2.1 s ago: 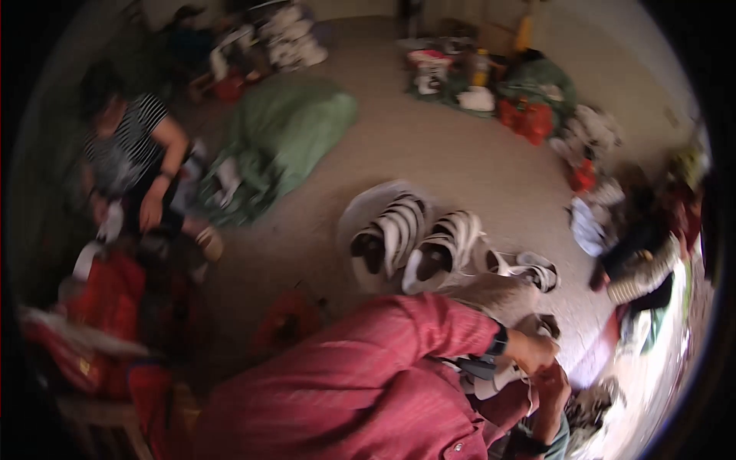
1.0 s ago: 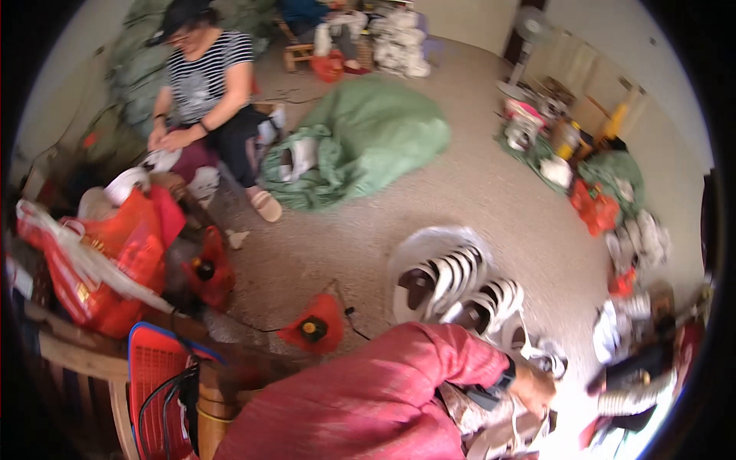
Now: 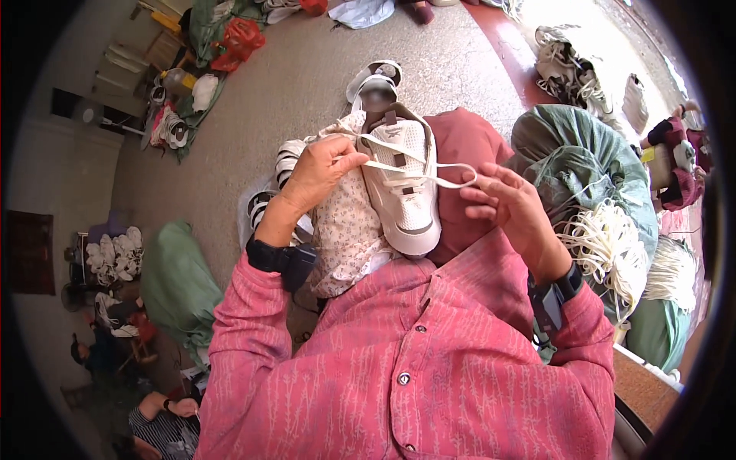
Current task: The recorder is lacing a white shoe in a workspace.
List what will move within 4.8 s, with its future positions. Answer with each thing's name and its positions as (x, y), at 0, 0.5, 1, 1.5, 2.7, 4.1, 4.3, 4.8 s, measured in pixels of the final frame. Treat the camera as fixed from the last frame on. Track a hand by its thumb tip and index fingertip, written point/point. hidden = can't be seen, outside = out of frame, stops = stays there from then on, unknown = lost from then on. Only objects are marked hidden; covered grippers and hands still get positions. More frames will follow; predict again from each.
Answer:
white shoelace: (416, 172) (390, 169) (409, 179) (411, 168) (419, 168) (380, 171) (390, 172) (404, 174)
left hand: (364, 158)/(350, 164) (326, 162)/(316, 170) (376, 186)/(377, 174) (395, 188)/(401, 172) (403, 158)/(402, 141) (309, 94)/(316, 106) (348, 171)/(345, 171) (384, 166)/(378, 149)
right hand: (488, 179)/(480, 168) (450, 186)/(441, 205) (443, 176)/(431, 199) (438, 160)/(430, 162) (444, 168)/(427, 163) (435, 174)/(427, 183) (438, 163)/(434, 155) (438, 176)/(435, 169)

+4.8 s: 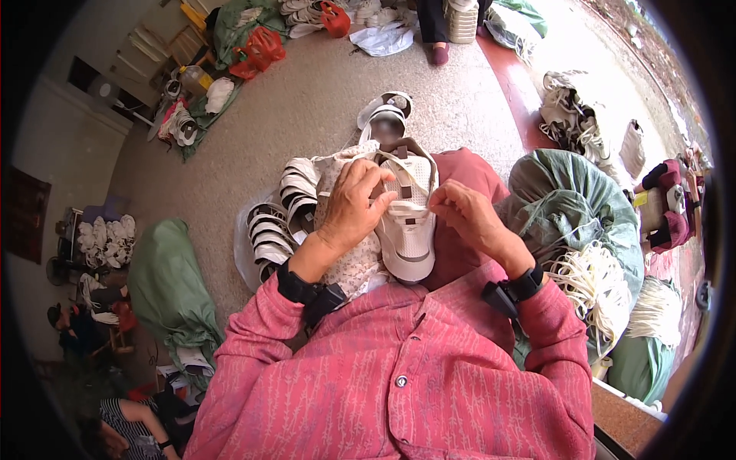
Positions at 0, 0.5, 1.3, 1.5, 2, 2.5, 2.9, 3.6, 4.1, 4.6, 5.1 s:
white shoelace: (409, 206) (411, 206) (390, 198) (395, 199) (449, 196) (404, 194) (362, 185) (323, 214) (314, 219) (315, 229) (384, 216)
left hand: (391, 197)/(389, 181) (413, 186)/(405, 175) (365, 203)/(376, 207) (362, 195)/(378, 194) (399, 199)/(409, 214) (378, 167)/(393, 180) (265, 160)/(280, 155) (192, 235)/(194, 222) (163, 247)/(168, 234) (139, 240)/(136, 222) (294, 182)/(299, 184)
right hand: (439, 211)/(438, 205) (438, 208)/(444, 202) (423, 196)/(421, 184) (427, 193)/(426, 191) (564, 181)/(558, 175) (436, 200)/(432, 196) (422, 204)/(420, 197) (406, 205)/(405, 200) (393, 208)/(397, 203) (388, 219)/(396, 212) (497, 213)/(496, 209)

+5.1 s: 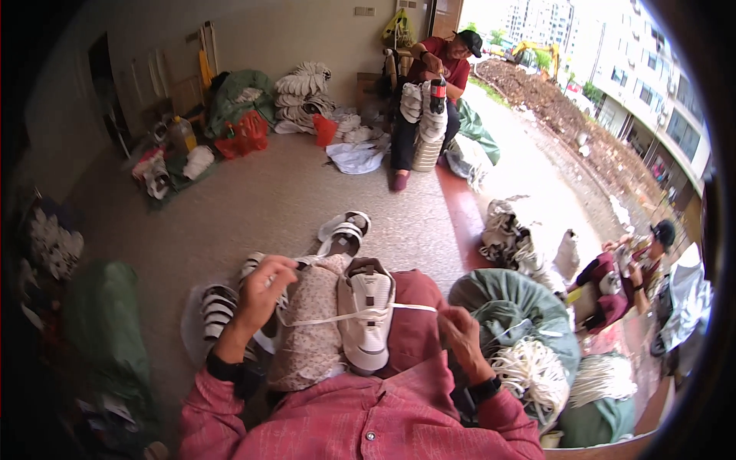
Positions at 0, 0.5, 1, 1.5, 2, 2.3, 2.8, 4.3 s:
white shoelace: (357, 314) (400, 306) (398, 300) (394, 302) (392, 301) (391, 301) (363, 310) (380, 308)
left hand: (289, 274)/(290, 277) (408, 295)/(404, 291) (407, 292)/(405, 284) (402, 294)/(400, 287) (402, 292)/(398, 287) (403, 291)/(400, 289) (340, 277)/(342, 280) (356, 296)/(359, 285)
right hand: (440, 320)/(440, 317) (456, 390)/(455, 387) (400, 396)/(398, 388) (400, 408)/(391, 387) (430, 424)/(416, 399) (438, 429)/(421, 408) (434, 358)/(428, 356) (408, 317)/(406, 311)

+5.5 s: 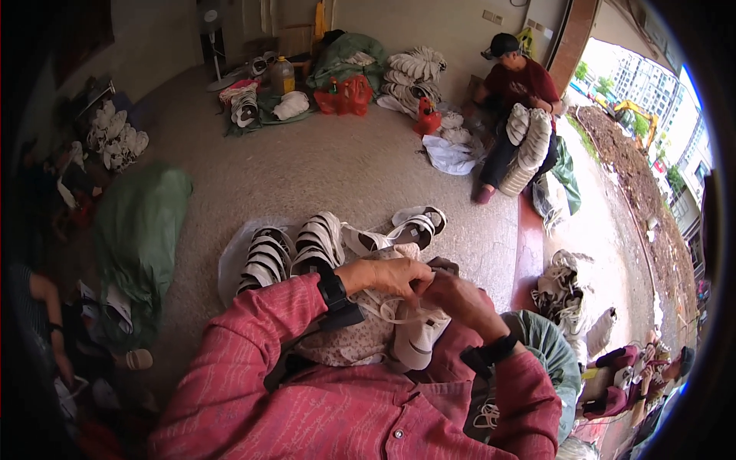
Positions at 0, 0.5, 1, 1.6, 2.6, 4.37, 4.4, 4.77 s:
white shoelace: (412, 319) (437, 311) (458, 292) (454, 304) (443, 303) (421, 298) (421, 297) (432, 310)
left hand: (414, 305)/(414, 293) (427, 314)/(423, 301) (424, 306)/(416, 304) (424, 304)/(430, 292) (414, 305)/(432, 291) (412, 229)/(420, 218) (418, 245)/(425, 235) (429, 295)/(430, 287)
right hand: (436, 293)/(435, 293) (472, 261)/(463, 257) (594, 284)/(593, 279) (501, 310)/(498, 309) (437, 324)/(453, 319) (471, 317)/(471, 311) (464, 315)/(466, 309) (453, 306)/(455, 305)

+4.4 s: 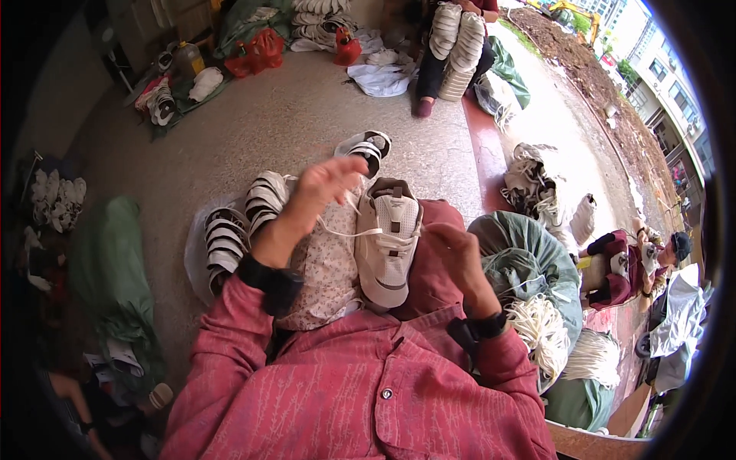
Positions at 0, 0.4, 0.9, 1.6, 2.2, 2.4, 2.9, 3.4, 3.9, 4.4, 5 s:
white shoelace: (375, 232) (394, 241) (395, 242) (390, 243) (392, 227) (339, 212) (321, 224) (383, 233) (377, 229) (397, 224) (388, 233)
left hand: (352, 178)/(357, 165) (385, 227)/(383, 218) (386, 232)/(383, 222) (384, 232)/(383, 221) (352, 211)/(347, 209) (228, 168)/(229, 169) (207, 207)/(214, 208) (380, 231)/(383, 225) (367, 219)/(362, 221) (390, 234)/(394, 216) (395, 252)/(401, 237)
right hand: (430, 238)/(430, 231) (415, 231)/(417, 229) (411, 231)/(412, 230) (404, 221)/(402, 219) (441, 210)/(441, 207) (453, 213)/(451, 214) (420, 226)/(420, 224) (404, 233)/(403, 231) (399, 221)/(400, 210) (415, 214)/(395, 229) (409, 234)/(406, 235)

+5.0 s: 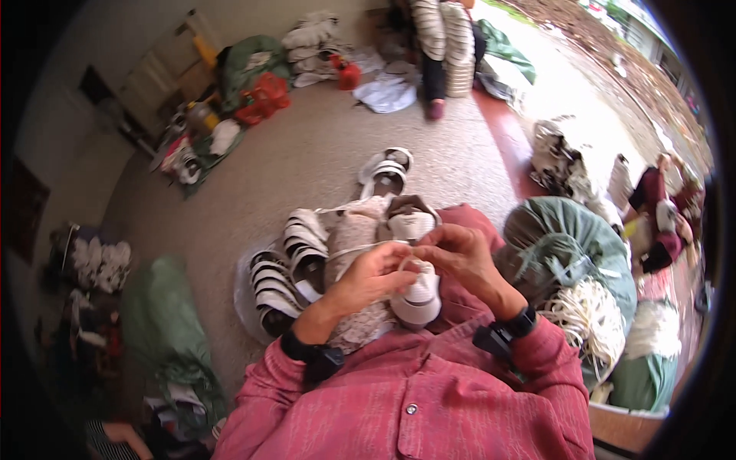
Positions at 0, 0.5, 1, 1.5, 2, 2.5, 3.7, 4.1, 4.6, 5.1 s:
white shoelace: (400, 252) (407, 248) (410, 258) (409, 255) (407, 255) (406, 258) (408, 258) (405, 259) (403, 261) (469, 242)
left hand: (411, 270)/(416, 253) (394, 249)/(396, 249) (399, 246)/(398, 241) (399, 246)/(398, 246) (401, 248)/(401, 244) (406, 248)/(397, 204) (405, 250)/(409, 222) (401, 247)/(402, 221) (396, 247)/(395, 221) (404, 225)/(408, 218)
right hand: (420, 249)/(418, 250) (421, 219)/(419, 221) (414, 223)/(420, 207) (411, 220)/(412, 219) (409, 219)/(408, 217) (411, 220)/(408, 218) (427, 247)/(427, 248) (473, 214)/(465, 220) (419, 242)/(423, 245) (605, 225)/(607, 229)

